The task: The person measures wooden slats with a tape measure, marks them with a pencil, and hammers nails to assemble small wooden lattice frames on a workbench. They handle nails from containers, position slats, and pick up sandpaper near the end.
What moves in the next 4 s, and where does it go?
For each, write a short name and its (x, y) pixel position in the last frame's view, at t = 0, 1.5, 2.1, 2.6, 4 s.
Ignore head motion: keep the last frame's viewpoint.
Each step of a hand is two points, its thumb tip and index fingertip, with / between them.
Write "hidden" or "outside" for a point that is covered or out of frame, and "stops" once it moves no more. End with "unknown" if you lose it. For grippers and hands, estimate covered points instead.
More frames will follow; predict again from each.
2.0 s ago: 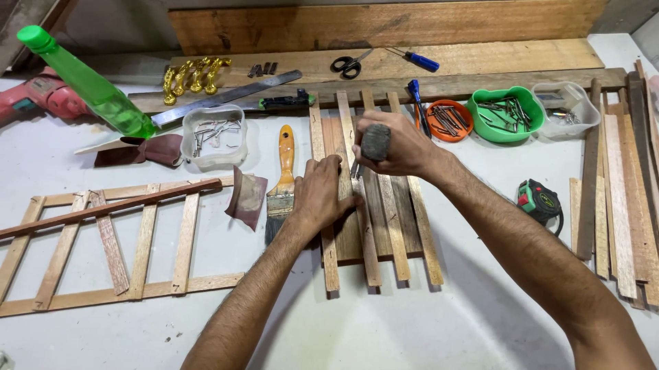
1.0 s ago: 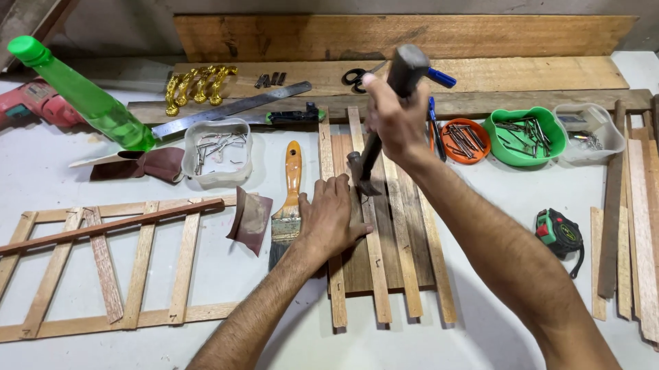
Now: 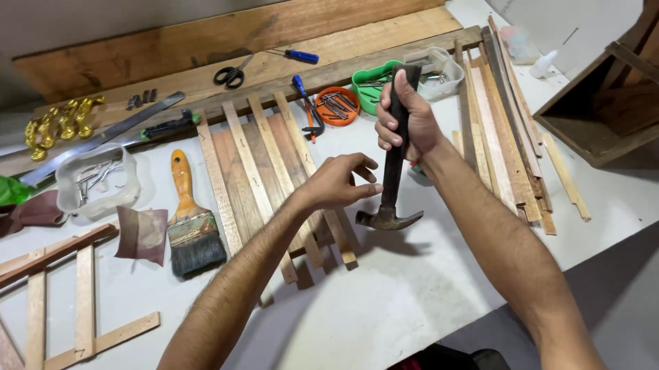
claw hammer with black handle: (395, 159) (367, 179) stops
left hand: (382, 191)/(374, 168) (250, 199)/(244, 190) (255, 193)/(250, 191) (253, 196)/(250, 194) (256, 196)/(256, 194)
right hand: (407, 73)/(388, 104) (258, 204)/(245, 180) (260, 213)/(254, 193) (261, 213)/(258, 192) (269, 212)/(259, 190)

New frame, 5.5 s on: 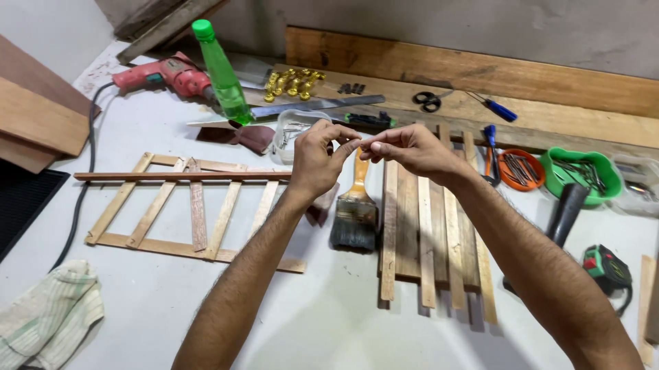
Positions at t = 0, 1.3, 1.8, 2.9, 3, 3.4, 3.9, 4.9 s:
claw hammer with black handle: (557, 231) (557, 231) (541, 248) (533, 216) (523, 221) (517, 222) (534, 221) (542, 253)
left hand: (359, 142)/(357, 136) (422, 157)/(420, 144) (506, 222)/(502, 213) (467, 232)/(458, 188) (467, 231)/(458, 188) (467, 231)/(458, 189) (466, 231)/(457, 188) (402, 194)/(397, 171)
right hand: (375, 148)/(361, 142) (449, 169)/(455, 172) (553, 271)/(522, 252) (522, 214)/(524, 226) (514, 219)/(516, 228) (504, 222)/(508, 231) (523, 223)/(524, 227) (443, 201)/(450, 193)

